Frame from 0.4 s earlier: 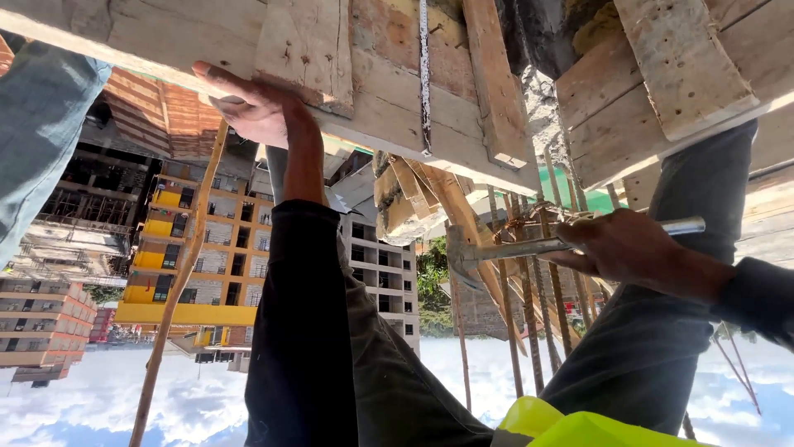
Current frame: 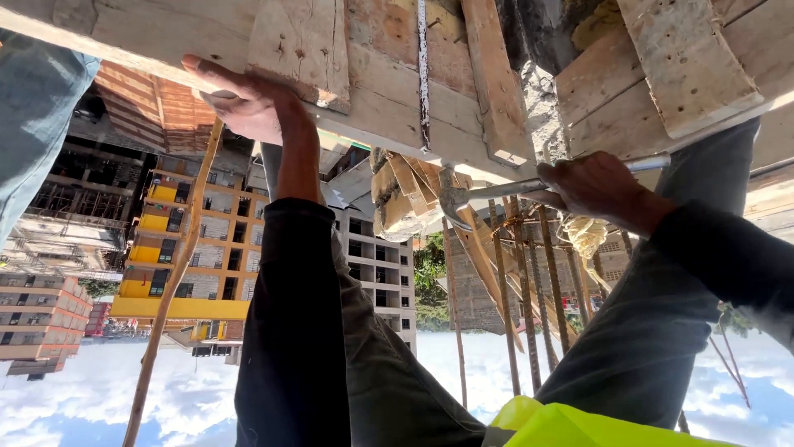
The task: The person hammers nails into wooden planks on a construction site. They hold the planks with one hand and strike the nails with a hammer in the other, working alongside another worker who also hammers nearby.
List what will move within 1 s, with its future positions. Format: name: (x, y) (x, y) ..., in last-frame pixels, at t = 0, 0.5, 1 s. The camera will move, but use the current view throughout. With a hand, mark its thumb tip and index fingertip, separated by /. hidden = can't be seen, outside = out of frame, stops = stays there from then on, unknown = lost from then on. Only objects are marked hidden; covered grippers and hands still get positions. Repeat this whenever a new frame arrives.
metal claw hammer: (519, 187) (519, 290) (505, 342)
right hand: (536, 210)/(553, 185) (549, 271)/(543, 245) (543, 330)/(537, 293)

